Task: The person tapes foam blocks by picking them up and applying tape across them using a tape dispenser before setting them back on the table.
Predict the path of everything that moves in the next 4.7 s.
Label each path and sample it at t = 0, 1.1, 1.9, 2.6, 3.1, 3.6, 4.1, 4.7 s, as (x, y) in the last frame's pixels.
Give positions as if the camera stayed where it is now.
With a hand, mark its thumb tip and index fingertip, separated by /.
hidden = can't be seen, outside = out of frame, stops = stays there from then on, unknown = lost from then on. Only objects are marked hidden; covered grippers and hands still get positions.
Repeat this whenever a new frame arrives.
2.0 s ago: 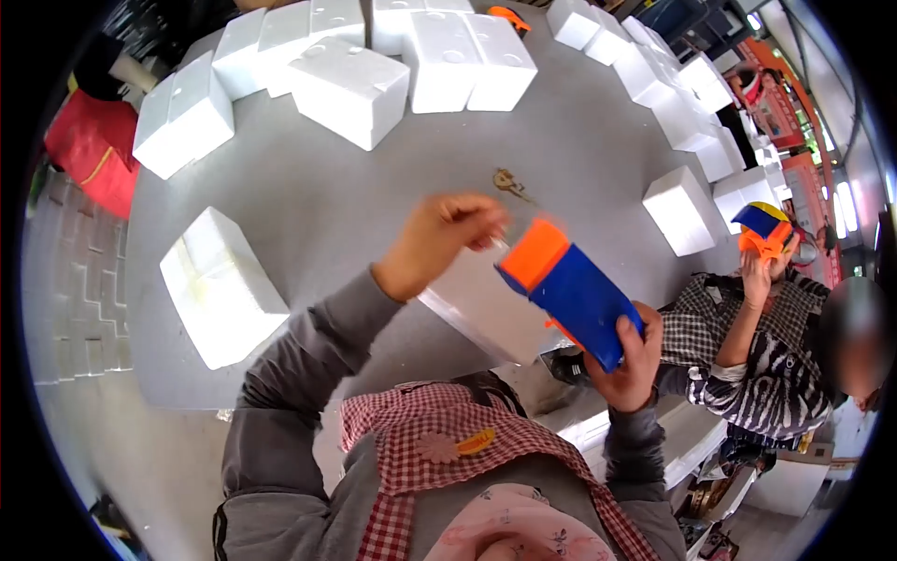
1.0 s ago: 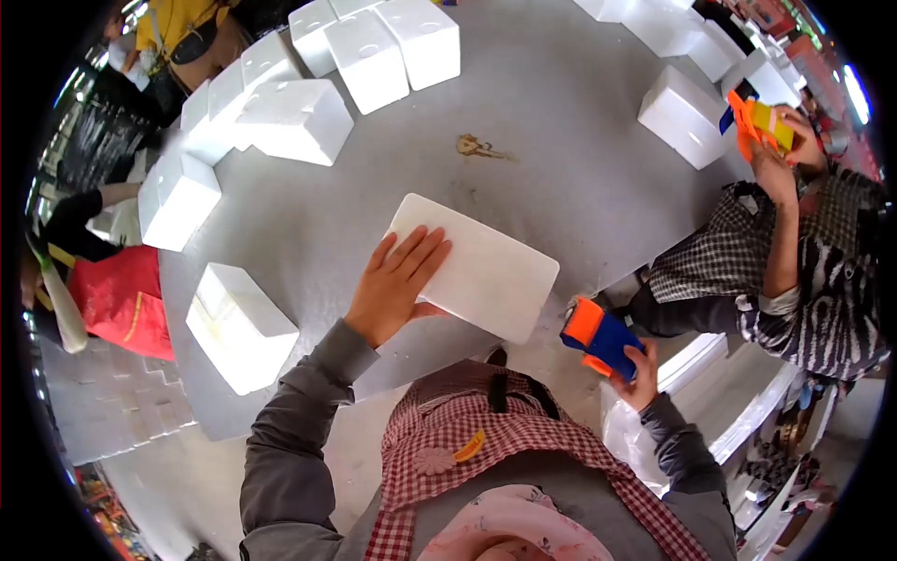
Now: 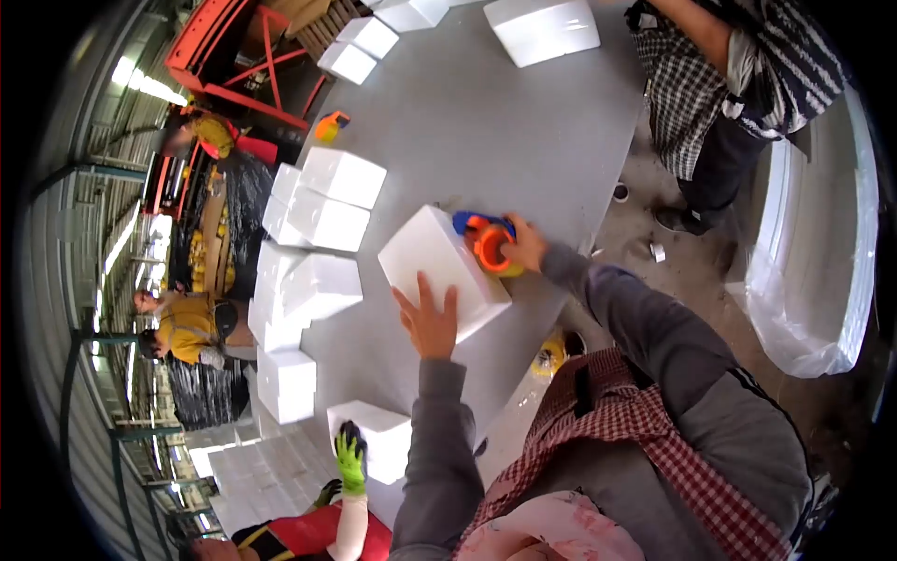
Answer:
blue and orange tape dispenser: (486, 241) (505, 352) (467, 265) (565, 233) (517, 211) (510, 242) (588, 332) (527, 197)
white foam block: (443, 273) (444, 266) (414, 287) (441, 271) (435, 213) (438, 231) (447, 256) (427, 270)
left hand: (454, 299)/(421, 280) (415, 285)/(403, 267) (352, 296)/(358, 297) (391, 302)/(388, 288) (406, 216)/(385, 203) (447, 251)/(422, 230) (473, 231)/(447, 210) (441, 303)/(406, 294)
right hand: (501, 249)/(505, 216) (535, 363)/(502, 341) (513, 273)/(464, 258) (607, 247)/(570, 224) (531, 230)/(537, 202) (525, 261)/(532, 225) (605, 341)/(599, 299) (549, 218)/(530, 210)

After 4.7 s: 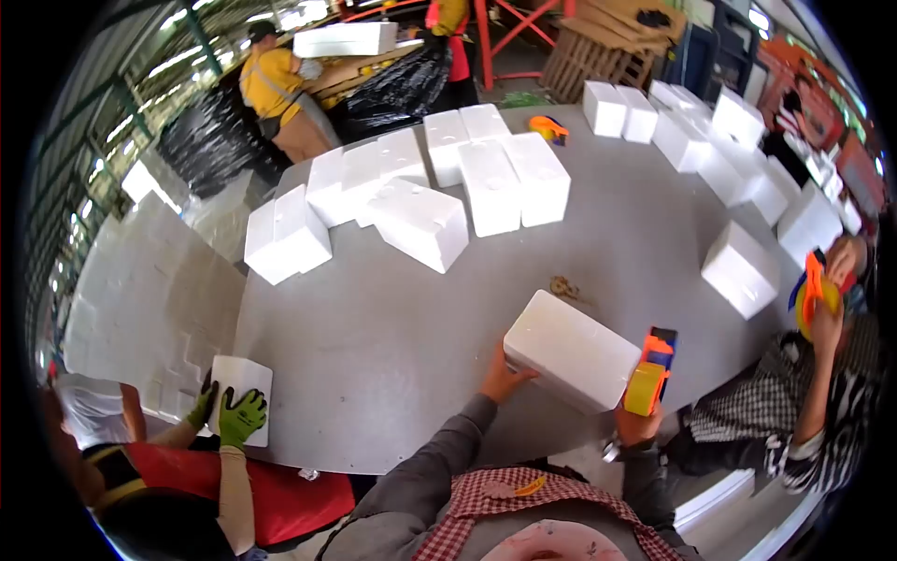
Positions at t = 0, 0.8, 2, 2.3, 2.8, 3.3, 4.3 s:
blue and orange tape dispenser: (652, 372) (481, 245) (562, 369) (539, 350) (568, 356) (618, 350) (604, 393)
white foam block: (572, 352) (275, 395) (275, 395) (275, 395) (275, 395) (275, 395) hidden
white foam block: (419, 224) (421, 225) (497, 340) (497, 340) (529, 347) (560, 308) (556, 349)
left hand: (534, 372)/(507, 331) (371, 200)/(370, 210) (507, 354)/(517, 354) (461, 326)/(463, 335) (501, 398)/(508, 337) (550, 300)/(566, 267) (576, 378)/(543, 345)
right hand: (649, 398)/(642, 380) (476, 272)/(476, 264) (597, 400)/(599, 360) (575, 378)/(549, 347) (587, 387)/(571, 350) (618, 374)/(633, 344) (601, 415)/(618, 395)

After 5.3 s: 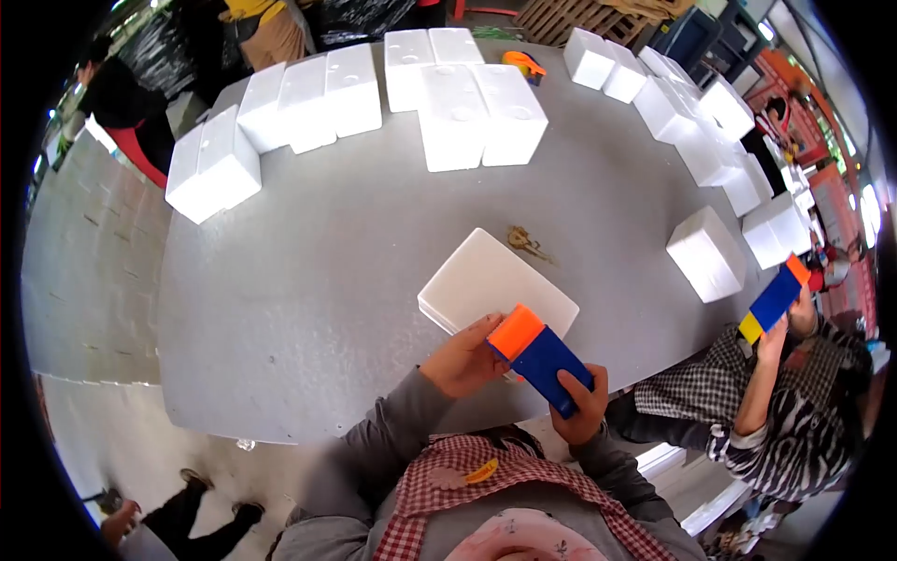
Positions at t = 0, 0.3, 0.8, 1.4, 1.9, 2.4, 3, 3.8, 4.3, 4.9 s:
blue and orange tape dispenser: (541, 359) (527, 308) (556, 332) (591, 331) (572, 375) (561, 459) (574, 320) (490, 150) (555, 258) (584, 359)
white foam block: (493, 292) (493, 292) (506, 303) (543, 254) (537, 298) (517, 320) (468, 300) (228, 299) stops
white foam block: (453, 118) (453, 118) (453, 118) (453, 118) (453, 118) (453, 118) (453, 118) (447, 116) (476, 223) (477, 329)
left hand: (495, 314)/(510, 324) (421, 234)/(422, 230) (476, 302)/(479, 266) (538, 246)/(535, 211) (557, 336)/(554, 299) (575, 334)/(573, 297) (422, 317)/(396, 295) (439, 159)/(433, 124) (494, 272)/(447, 259) (503, 334)/(534, 339)
right hand: (556, 397)/(557, 372) (554, 352)/(544, 312) (583, 371)/(571, 332) (585, 352)/(600, 331) (572, 396)/(581, 372) (568, 483)/(575, 446) (574, 350)/(553, 333) (483, 170)/(478, 161) (531, 243)/(514, 233) (602, 392)/(624, 363)

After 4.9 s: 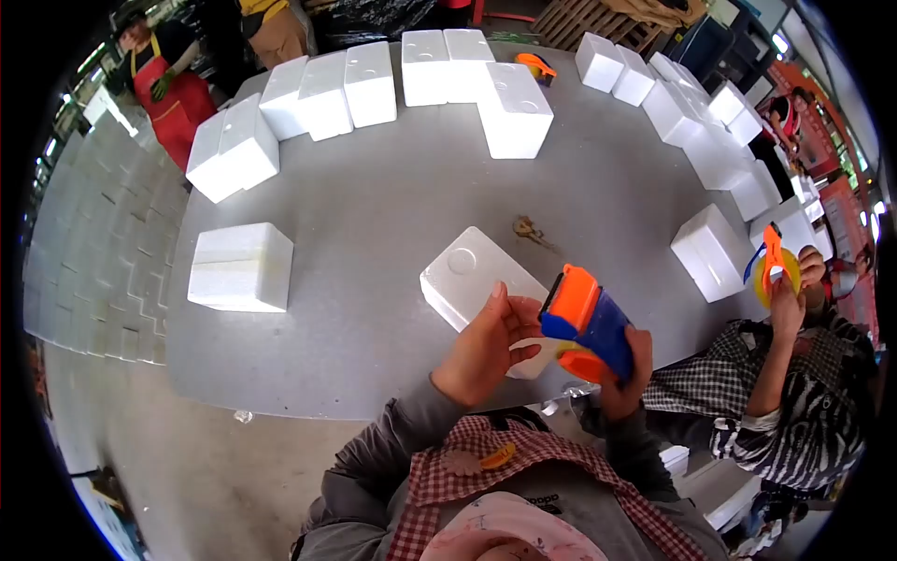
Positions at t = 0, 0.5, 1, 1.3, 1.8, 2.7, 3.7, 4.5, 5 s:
blue and orange tape dispenser: (586, 325) (544, 321) (573, 344) (578, 365) (555, 369) (566, 426) (551, 323) (504, 317) (539, 349)
white foam block: (485, 295) (485, 295) (512, 308) (527, 294) (523, 269) (483, 291) (493, 304) stops
left hand: (508, 291)/(538, 301) (428, 224)/(430, 228) (491, 341)/(508, 282) (524, 299)/(540, 241) (541, 277)/(556, 243) (546, 316)/(549, 280) (439, 237)/(445, 248) (424, 233)/(422, 238) (454, 289)/(467, 268)
right hand: (604, 361)/(624, 327) (569, 367)/(561, 320) (595, 388)/(594, 347) (576, 391)/(596, 369) (545, 398)/(574, 375) (573, 443)/(584, 413) (574, 364)/(574, 322) (533, 356)/(521, 314) (558, 392)/(552, 357)

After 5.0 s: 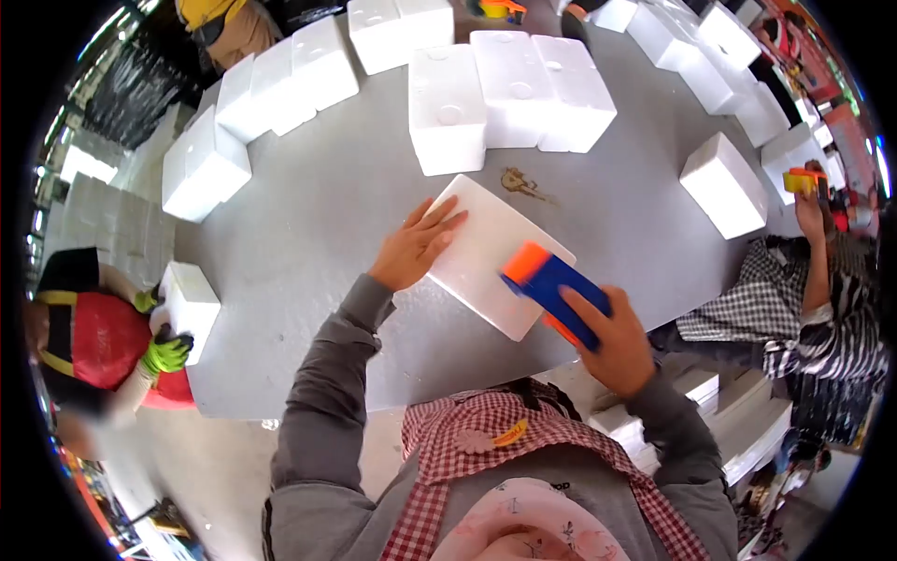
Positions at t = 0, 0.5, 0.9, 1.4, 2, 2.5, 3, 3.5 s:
blue and orange tape dispenser: (556, 295) (595, 264) (545, 260) (571, 324) (558, 413) (470, 287) (514, 170) (585, 258)
white foam block: (493, 257) (559, 222) (592, 264) (637, 346) (674, 348) (319, 322) (151, 160) (151, 160)
white foam block: (447, 109) (447, 109) (447, 109) (447, 109) (447, 109) (447, 109) (453, 123) (513, 255)
left hand: (450, 244)/(461, 219) (526, 209)/(515, 167) (532, 273)/(510, 233) (583, 310)/(570, 272) (522, 314)/(481, 266) (318, 305)/(292, 301) (429, 157)/(428, 140) (527, 298)/(517, 290)
right hand: (587, 341)/(573, 301) (615, 301)/(629, 272) (579, 300)/(598, 273) (602, 380)/(618, 343) (608, 424)/(594, 391) (487, 327)/(466, 312) (531, 189)/(522, 180) (619, 274)/(593, 261)

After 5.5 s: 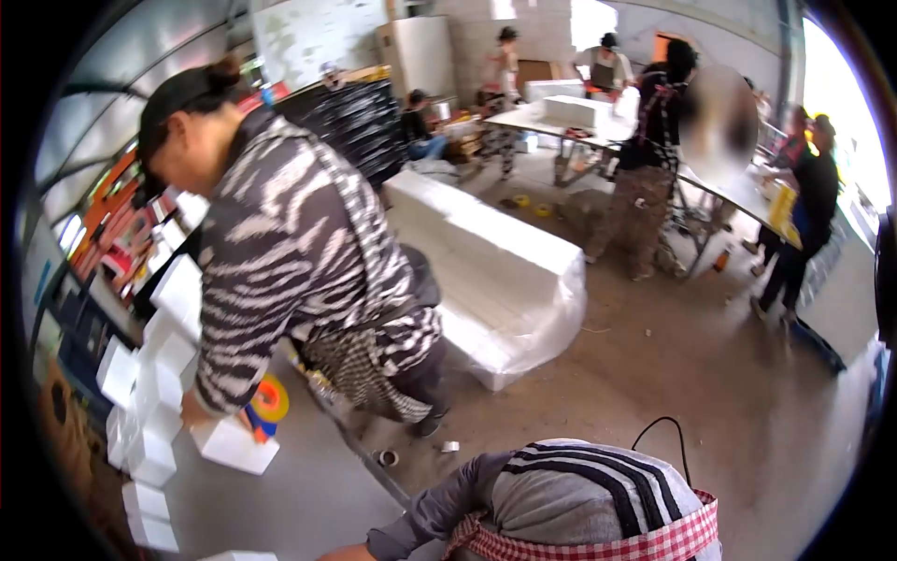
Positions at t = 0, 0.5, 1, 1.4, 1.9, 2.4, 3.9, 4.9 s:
blue and orange tape dispenser: hidden hidden hidden outside outside outside (410, 560) outside

